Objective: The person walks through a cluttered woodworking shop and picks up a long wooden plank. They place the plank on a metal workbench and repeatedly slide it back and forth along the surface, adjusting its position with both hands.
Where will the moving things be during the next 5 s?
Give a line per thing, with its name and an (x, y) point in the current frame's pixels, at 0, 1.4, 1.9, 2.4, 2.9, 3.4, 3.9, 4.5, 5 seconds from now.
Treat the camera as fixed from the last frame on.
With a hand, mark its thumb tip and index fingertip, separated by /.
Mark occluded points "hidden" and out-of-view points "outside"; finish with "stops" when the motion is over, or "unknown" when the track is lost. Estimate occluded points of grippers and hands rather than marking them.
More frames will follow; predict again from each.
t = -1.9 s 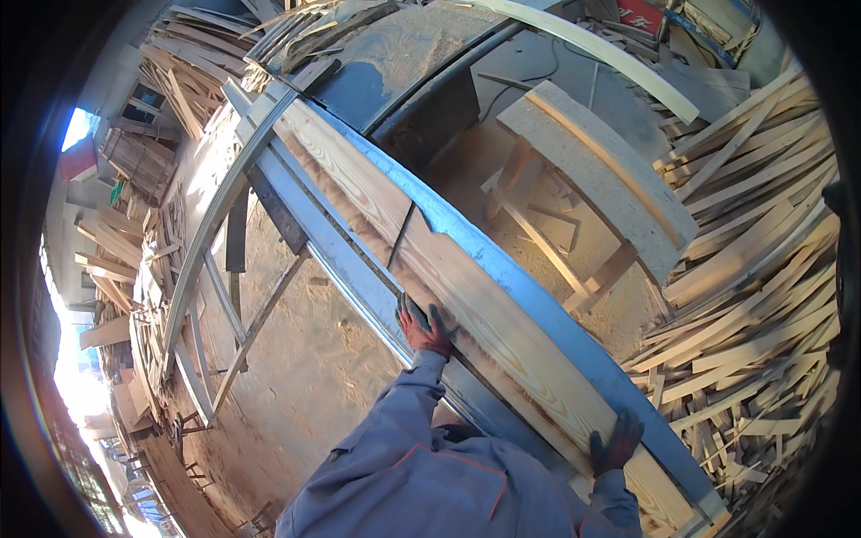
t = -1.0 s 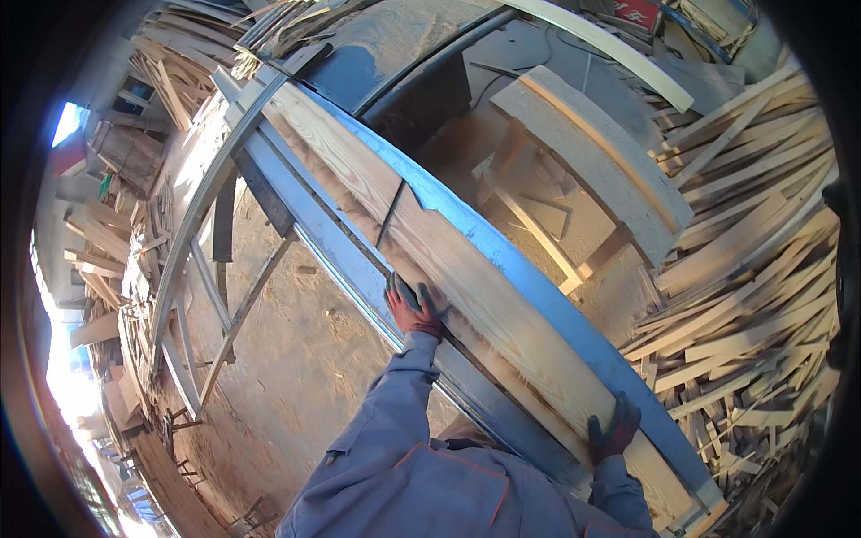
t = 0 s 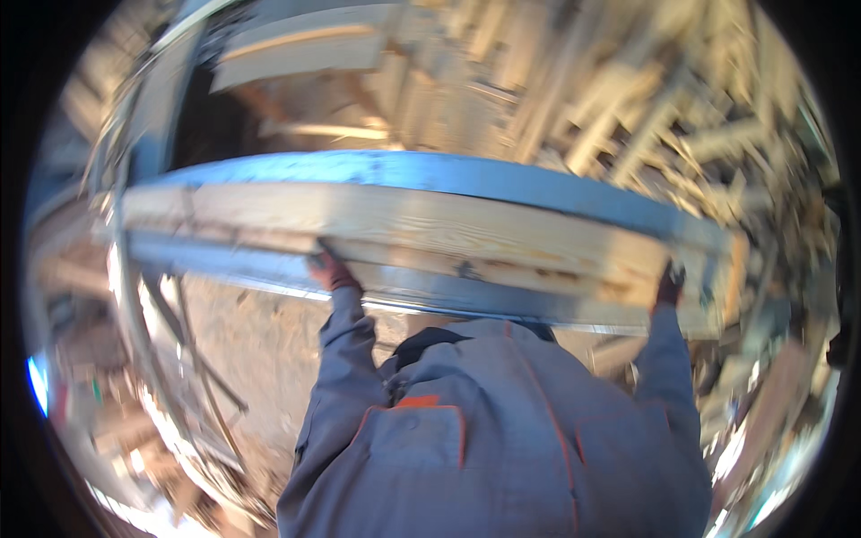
long pale wooden plank: (393, 229) (317, 190) (326, 186) (339, 186) (342, 188) (343, 187) (363, 192) (469, 217) (475, 215)
long metal sliding saw table with cross fence: (393, 282) (286, 252) (297, 252) (306, 253) (326, 287) stops
left hand: (319, 245)/(307, 252) (352, 215)/(326, 232) (390, 219)/(352, 234) (401, 224)/(358, 237) (407, 226)/(363, 235) (395, 218)/(357, 233) (382, 223)/(346, 237) (368, 252)/(328, 253) (367, 263)/(328, 257)
right hand: (667, 263)/(673, 259) (677, 190)/(684, 212) (676, 194)/(678, 203) (690, 212)/(698, 212) (695, 211)/(700, 213) (692, 210)/(693, 210) (688, 214)/(690, 205) (703, 228)/(687, 222) (694, 230)/(685, 225)

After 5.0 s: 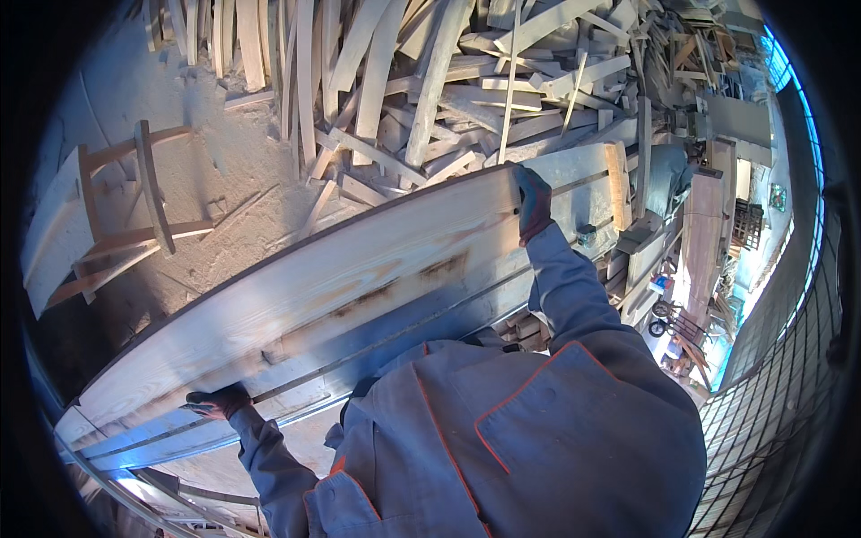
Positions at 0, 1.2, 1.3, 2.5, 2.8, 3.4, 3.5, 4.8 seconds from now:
long pale wooden plank: (249, 312) (176, 345) (176, 342) (177, 339) (178, 353) (229, 333) (242, 340) (256, 353)
left hand: (213, 374)/(184, 394) (215, 364)/(199, 389) (216, 364)/(202, 388) (219, 361)/(207, 384) (211, 365)/(200, 389) (179, 367)/(184, 393) (178, 389)/(170, 419) (204, 342)/(175, 371)
right hand: (521, 174)/(507, 171) (500, 140)/(497, 145) (501, 141)/(498, 147) (497, 141)/(497, 147) (495, 143)/(496, 139) (510, 220)/(514, 211) (509, 236)/(519, 230) (514, 250)/(517, 228)

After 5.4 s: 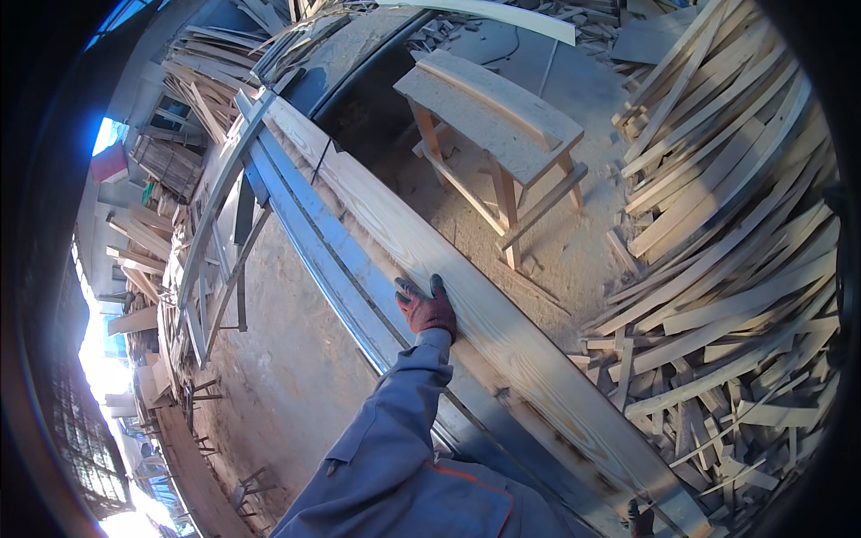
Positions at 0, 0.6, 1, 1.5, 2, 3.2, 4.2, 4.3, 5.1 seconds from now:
long pale wooden plank: (447, 285) (443, 279) (439, 273) (431, 267) (430, 262) (442, 262) stops
long metal sliding saw table with cross fence: (383, 317) (383, 317) (383, 317) (383, 317) (383, 317) (387, 303) (388, 299) (388, 298) (385, 292)
left hand: (437, 279)/(397, 283) (425, 265)/(389, 271) (420, 259)/(386, 264) (413, 248)/(379, 254) (406, 240)/(371, 247) (428, 370)/(406, 381) (423, 361)/(403, 369) (422, 359)/(402, 367) (413, 348)/(396, 357)
right hand: (628, 505)/(628, 512) (622, 494)/(629, 493) (617, 492)/(626, 489) (615, 486)/(621, 486) (611, 477)/(619, 474) (596, 474)/(610, 455) (586, 467)/(599, 442) (585, 464)/(598, 440) (581, 450)/(587, 437)

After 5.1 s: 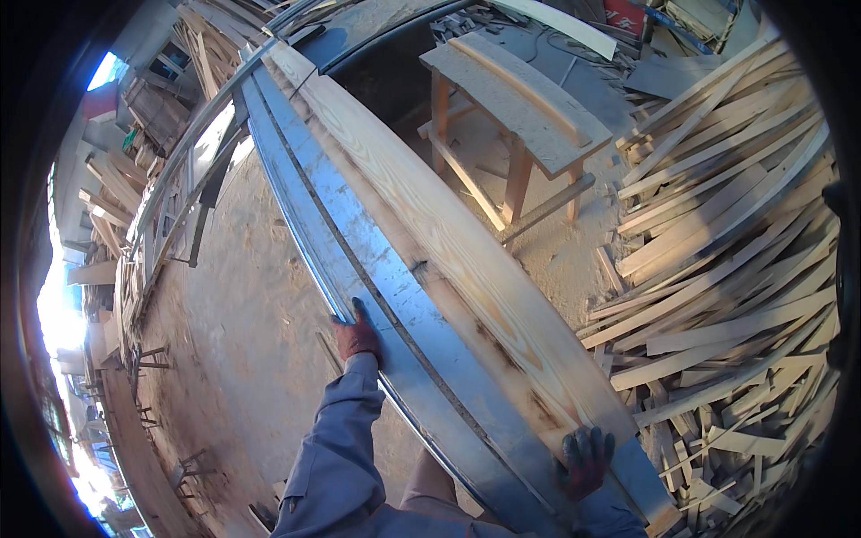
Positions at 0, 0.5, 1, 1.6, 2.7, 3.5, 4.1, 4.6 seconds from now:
long metal sliding saw table with cross fence: (336, 230) (337, 227) (337, 225) (341, 231) (342, 241) (347, 244) stops
left hand: (356, 302)/(334, 313) (354, 297)/(333, 309) (351, 288)/(332, 302) (358, 283)/(339, 297) (393, 329)/(366, 338) (396, 324)/(369, 335) (394, 316)/(368, 328) (391, 311)/(364, 325)
right hand: (562, 457)/(570, 439) (555, 447)/(562, 433) (545, 431)/(548, 414) (540, 418)/(543, 401) (543, 420)/(544, 403) (540, 413)/(544, 394) (535, 403)/(537, 385) (529, 398)/(531, 380)

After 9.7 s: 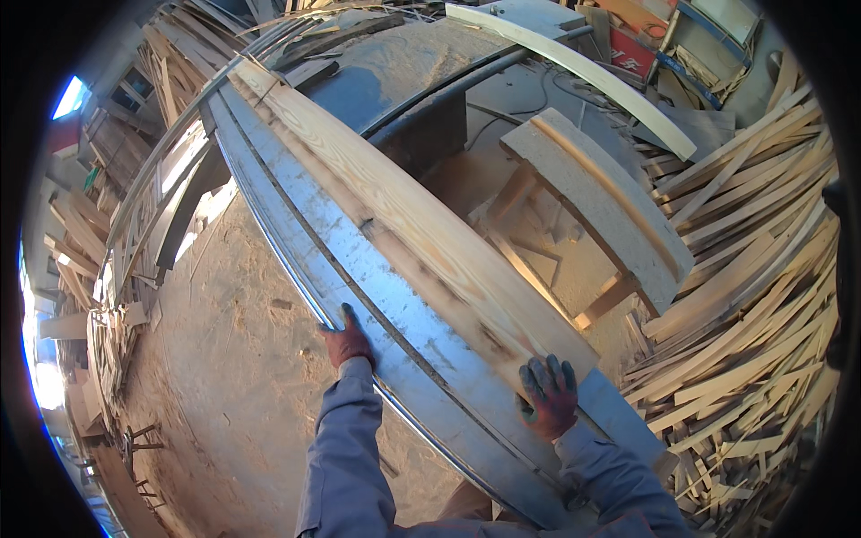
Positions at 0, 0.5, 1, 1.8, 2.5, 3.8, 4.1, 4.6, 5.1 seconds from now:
long pale wooden plank: (381, 172) (376, 166) (352, 153) (336, 141) (347, 152) (359, 162) (357, 157) (339, 147) (326, 139)
long metal sliding saw table with cross fence: (304, 225) (306, 221) (299, 209) (292, 198) (299, 211) (295, 202) (290, 197) (283, 190) (279, 185)
left hand: (348, 307)/(321, 327) (345, 298)/(321, 316) (331, 276)/(307, 297) (324, 257)/(298, 282) (328, 270)/(302, 294) (319, 266)/(297, 288) (316, 262)/(297, 282) (307, 246)/(286, 270) (298, 235)/(275, 262)
right hand: (526, 396)/(523, 371) (524, 383)/(520, 358) (499, 359)/(497, 330) (480, 334)/(478, 303) (487, 350)/(484, 321) (481, 351)/(473, 316) (478, 344)/(469, 310) (453, 320)/(447, 290) (435, 298)/(428, 267)

